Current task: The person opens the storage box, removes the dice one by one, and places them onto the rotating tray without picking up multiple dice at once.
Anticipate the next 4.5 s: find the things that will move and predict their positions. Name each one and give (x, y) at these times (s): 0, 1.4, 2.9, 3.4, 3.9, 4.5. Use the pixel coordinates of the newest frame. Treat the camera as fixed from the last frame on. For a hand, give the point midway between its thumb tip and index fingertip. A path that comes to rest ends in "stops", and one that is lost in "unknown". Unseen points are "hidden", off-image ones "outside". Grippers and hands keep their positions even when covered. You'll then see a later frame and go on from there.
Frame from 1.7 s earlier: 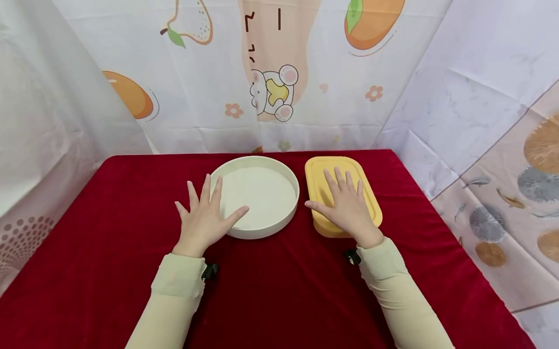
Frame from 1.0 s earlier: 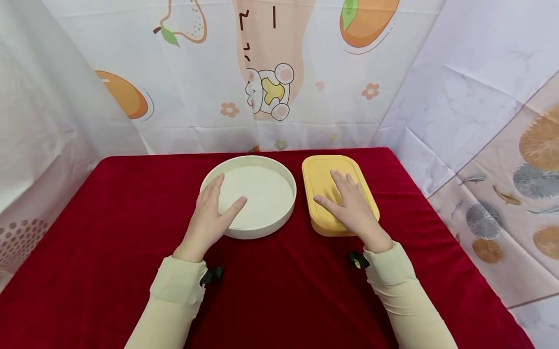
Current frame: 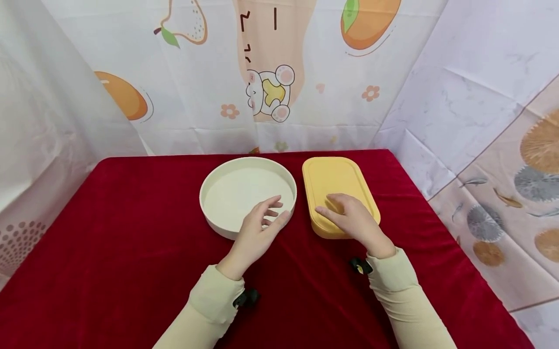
yellow storage box lid: (340, 191) (340, 191) (341, 187) (349, 170) (371, 166) (390, 171)
left hand: (283, 205) (311, 214) stops
right hand: (321, 204) (320, 226) (315, 214) (348, 186) (391, 172) (429, 167)

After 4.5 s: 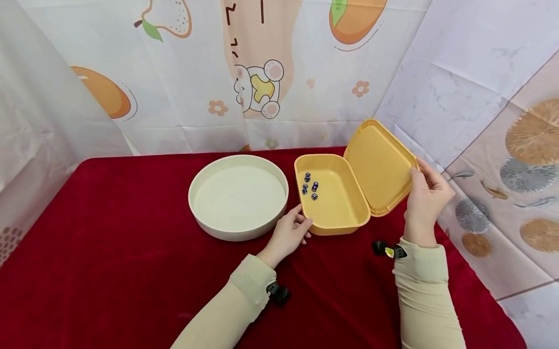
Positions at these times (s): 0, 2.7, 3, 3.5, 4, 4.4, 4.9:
yellow storage box lid: (381, 167) hidden (377, 189) stops

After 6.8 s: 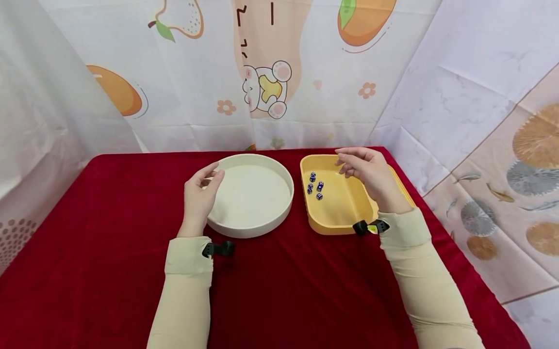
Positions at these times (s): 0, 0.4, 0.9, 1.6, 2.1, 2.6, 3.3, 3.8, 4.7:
left hand: (216, 167) (202, 171) (201, 179) (204, 184) stops
right hand: (337, 154) (335, 144) (330, 141) (327, 148) (326, 153) (323, 161) (318, 178) (317, 182) (318, 185)

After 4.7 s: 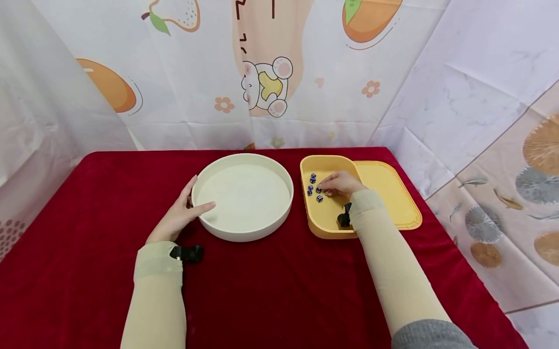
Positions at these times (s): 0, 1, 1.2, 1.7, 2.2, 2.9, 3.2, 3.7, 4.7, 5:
blue die with white pips: (321, 187) (320, 187) (321, 186) (324, 176) (314, 157) (289, 145) (274, 151) (253, 171) (240, 195) (238, 201)
right hand: (318, 186) (317, 187) (318, 185) (321, 176) (311, 156) (285, 144) (270, 152) (249, 174) (234, 197) (233, 204)

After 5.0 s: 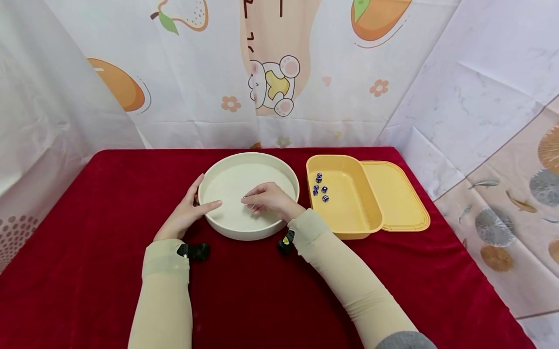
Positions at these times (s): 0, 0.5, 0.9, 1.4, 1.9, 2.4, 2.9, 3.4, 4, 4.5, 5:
blue die with white pips: (244, 200) (243, 207) (243, 212) stops
right hand: (239, 202) (239, 210) (239, 210) (239, 205) (242, 193) (264, 172) (293, 156) (312, 158) (318, 167) (319, 172) (317, 174)

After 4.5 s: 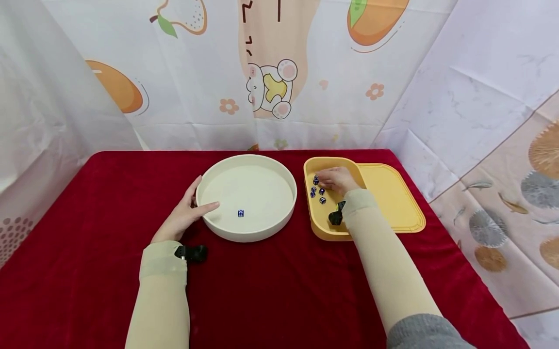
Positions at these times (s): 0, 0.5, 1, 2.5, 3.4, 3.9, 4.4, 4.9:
blue die with white pips: (316, 178) (316, 179) (316, 181) (315, 180) (315, 178) (314, 166) (304, 158) (288, 161)
right hand: (316, 174) (314, 175) (313, 178) (311, 181) (315, 177) (313, 161) (304, 153) (285, 157)

